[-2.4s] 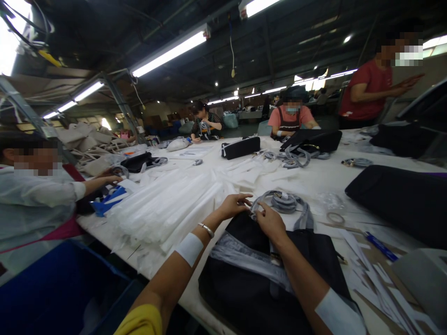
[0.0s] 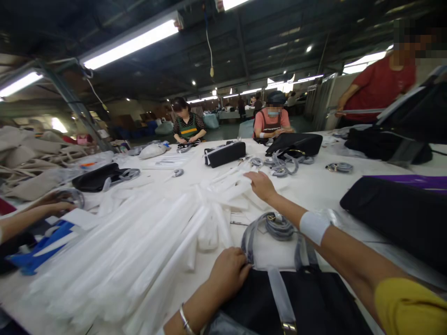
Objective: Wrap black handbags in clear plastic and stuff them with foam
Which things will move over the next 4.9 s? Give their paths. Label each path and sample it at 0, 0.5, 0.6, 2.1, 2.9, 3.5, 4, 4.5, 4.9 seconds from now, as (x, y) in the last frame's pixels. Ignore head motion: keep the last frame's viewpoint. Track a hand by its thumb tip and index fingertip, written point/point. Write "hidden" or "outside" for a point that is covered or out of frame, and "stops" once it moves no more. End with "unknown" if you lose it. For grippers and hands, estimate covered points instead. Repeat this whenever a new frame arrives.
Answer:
black handbag with plastic-wrapped grey straps: (286, 305) outside outside outside outside outside outside outside outside
white foam strip: hidden (355, 236) (398, 245) (368, 332) outside outside outside outside outside
left hand: (250, 266)/(247, 270) (346, 317)/(348, 290) (354, 318)/(343, 269) (341, 300)/(337, 294) (343, 294)/(337, 286) (338, 289)/(334, 286) (346, 304)/(349, 285) (334, 291)/(333, 275) (342, 292)/(339, 289)
right hand: (252, 183)/(244, 177) (370, 229)/(358, 223) (415, 246)/(403, 239) outside outside outside outside (363, 319)/(356, 319) outside

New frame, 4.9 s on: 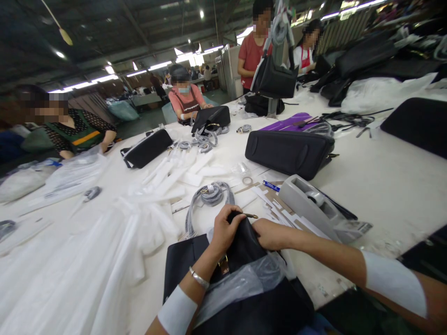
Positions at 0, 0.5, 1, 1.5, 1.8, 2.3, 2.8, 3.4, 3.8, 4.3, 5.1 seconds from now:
black handbag with plastic-wrapped grey straps: (236, 284) (231, 300) (234, 278) (231, 251) (231, 251) (231, 251) (242, 252) (245, 239) (249, 236) (253, 226) (264, 221)
white foam strip: (275, 253) (273, 253) (284, 268) hidden hidden hidden hidden hidden hidden hidden hidden
white foam strip: hidden hidden hidden hidden (191, 176) (177, 192) (112, 276) (146, 256) (164, 278) (175, 311) outside
left hand: (242, 214)/(241, 214) (253, 229)/(259, 217) (273, 246)/(271, 240) (219, 214)/(225, 211) (182, 211)/(188, 207) (165, 214)/(160, 198) (112, 290)/(121, 278) (161, 284)/(157, 284) (140, 317)/(146, 316) outside outside
right hand: (255, 242)/(254, 245) (295, 268)/(287, 262) (282, 254)/(275, 259) (194, 182)/(195, 175) (196, 178)/(197, 174) (190, 188)/(192, 185) (158, 274)/(156, 272) (158, 274)/(162, 270) (164, 259)/(162, 265) (176, 301)/(181, 308) outside

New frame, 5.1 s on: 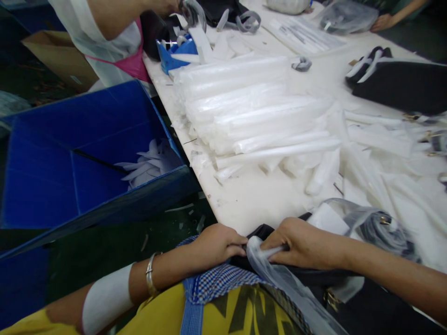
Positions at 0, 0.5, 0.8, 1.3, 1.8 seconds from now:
white foam strip: (271, 251) (268, 246) (268, 252) (270, 246) (279, 258)
left hand: (246, 255)/(251, 251) (237, 256)/(225, 257) (238, 259)/(244, 251) (235, 244)/(229, 250) (242, 243)/(252, 241)
right hand: (274, 261)/(276, 268) (286, 247)/(284, 241) (295, 250)/(292, 250) (303, 257)/(289, 233) (315, 260)/(304, 251)

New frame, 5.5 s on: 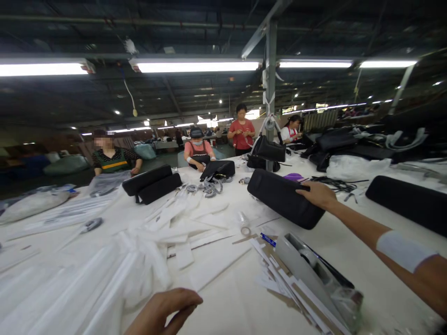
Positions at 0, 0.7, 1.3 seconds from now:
black handbag with gold clasp: (285, 197) (218, 315) (221, 334)
right hand: (297, 188)/(301, 186) (271, 308)/(260, 303) (262, 307)/(260, 292)

